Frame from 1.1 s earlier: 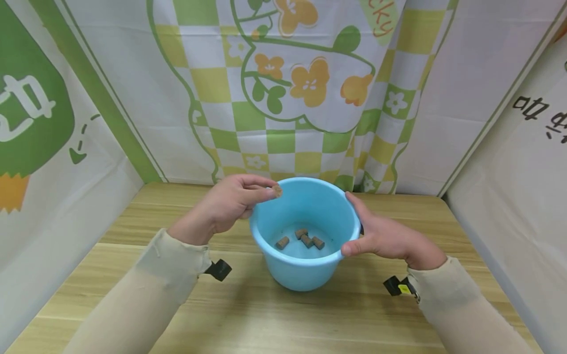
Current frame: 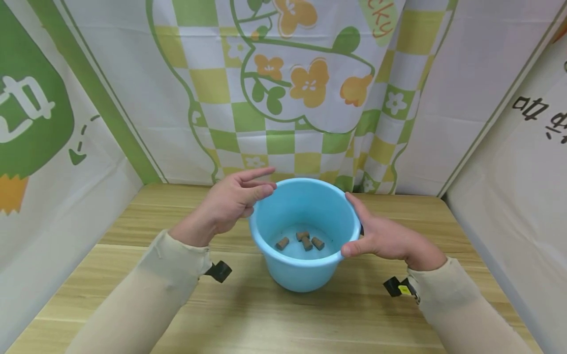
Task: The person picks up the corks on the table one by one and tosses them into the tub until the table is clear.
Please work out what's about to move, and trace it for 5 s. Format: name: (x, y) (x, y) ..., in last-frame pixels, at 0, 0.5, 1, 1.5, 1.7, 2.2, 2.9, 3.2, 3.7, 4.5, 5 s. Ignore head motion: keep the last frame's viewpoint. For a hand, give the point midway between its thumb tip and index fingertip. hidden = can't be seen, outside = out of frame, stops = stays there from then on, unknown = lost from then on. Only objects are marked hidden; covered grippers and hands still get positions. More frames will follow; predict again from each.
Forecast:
left hand: (267, 179) (246, 173) (210, 171) (188, 182) (184, 190) (182, 216) (191, 213) (196, 213) (200, 216) (201, 219) (204, 225)

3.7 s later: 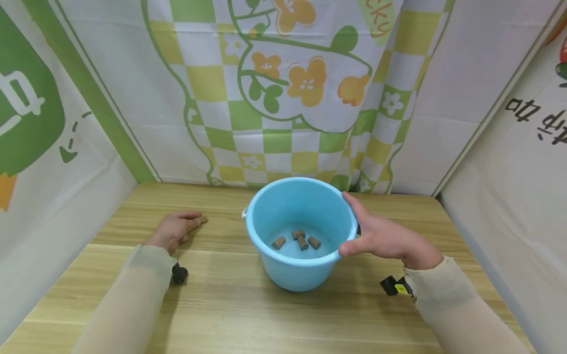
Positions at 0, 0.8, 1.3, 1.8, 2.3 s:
left hand: (196, 216) (196, 219) (199, 225) (200, 227) unknown
right hand: (329, 216) (329, 216) (331, 214) (349, 202) unknown

